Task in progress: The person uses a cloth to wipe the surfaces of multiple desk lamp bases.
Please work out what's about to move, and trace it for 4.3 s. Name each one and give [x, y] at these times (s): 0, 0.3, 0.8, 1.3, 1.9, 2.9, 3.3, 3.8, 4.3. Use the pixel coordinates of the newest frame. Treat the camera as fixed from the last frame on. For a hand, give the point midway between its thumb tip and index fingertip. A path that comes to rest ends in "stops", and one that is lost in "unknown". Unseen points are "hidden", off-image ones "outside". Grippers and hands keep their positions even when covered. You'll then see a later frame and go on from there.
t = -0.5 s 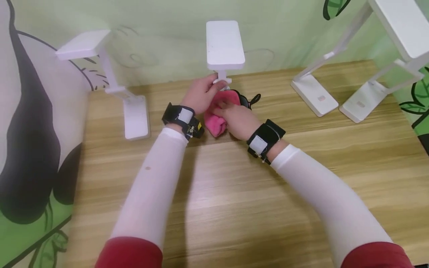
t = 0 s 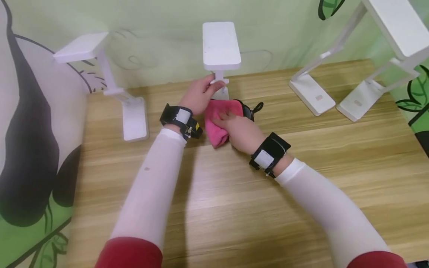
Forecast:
pink cloth with black trim: [220, 119] [222, 128] [224, 121] [225, 123] [227, 125] [225, 104] [225, 106] [224, 109] [222, 110]
small white folding desk lamp: [221, 67] [221, 67] [213, 69] [172, 68] [153, 71] stops
left hand: [220, 89] [220, 88] [216, 86] [184, 87] [170, 89] [216, 100] [214, 94] [209, 104] [208, 100]
right hand: [217, 123] [220, 132] [225, 121] [228, 121] [230, 122] [221, 102] [219, 105] [230, 106] [313, 77]

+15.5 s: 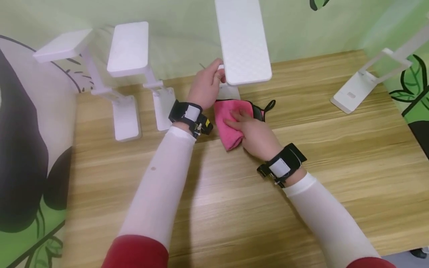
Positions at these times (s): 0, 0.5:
pink cloth with black trim: [231, 122] [225, 107]
right hand: [231, 125] [222, 108]

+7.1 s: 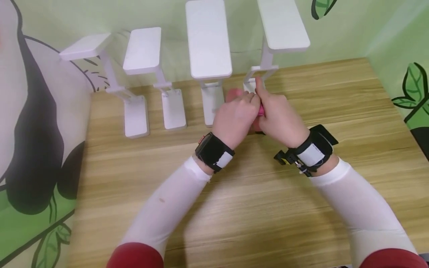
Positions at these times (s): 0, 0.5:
left hand: [246, 104] [244, 92]
right hand: [251, 98] [252, 116]

